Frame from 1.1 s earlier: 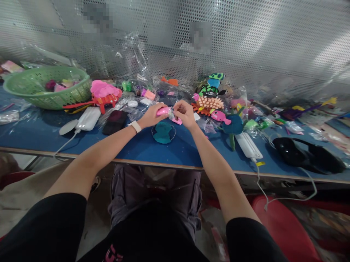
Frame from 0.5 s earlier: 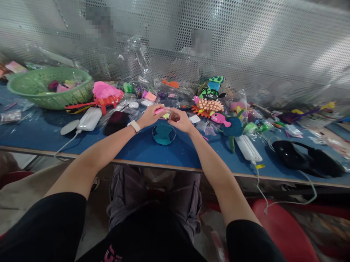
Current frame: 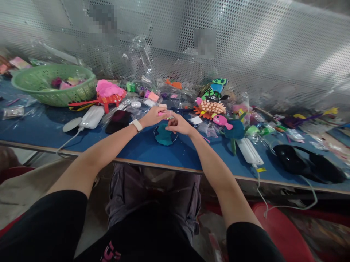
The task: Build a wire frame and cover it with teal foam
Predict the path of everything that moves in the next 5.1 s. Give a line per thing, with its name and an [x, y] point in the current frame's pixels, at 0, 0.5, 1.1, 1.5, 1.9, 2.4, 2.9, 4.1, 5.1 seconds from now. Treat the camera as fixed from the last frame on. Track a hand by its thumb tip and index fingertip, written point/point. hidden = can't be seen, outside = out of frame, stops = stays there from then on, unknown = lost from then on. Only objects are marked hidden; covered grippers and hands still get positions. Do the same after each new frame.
pink foam clay in clear wrapper: [162, 114] [164, 114] [160, 115] [157, 110] [155, 109] hidden hidden hidden hidden
small piece of pink foam clay: hidden hidden [168, 116] [178, 112] [183, 106] [177, 110] [174, 111] [173, 111] [171, 111]
left hand: [171, 113]/[166, 118] [171, 112]/[161, 117] [169, 110]/[157, 114] [160, 103]/[148, 109] [158, 105]/[155, 109] [155, 110]/[157, 108] [168, 117]/[173, 106] [172, 117]/[173, 107] [169, 112]/[168, 111]
right hand: [164, 130]/[162, 116] [162, 128]/[161, 115] [165, 123]/[161, 115] [177, 111]/[181, 116] [182, 106]/[182, 110] [172, 114]/[174, 108] [170, 112]/[173, 108] [171, 108]/[171, 113] [175, 106]/[173, 114]

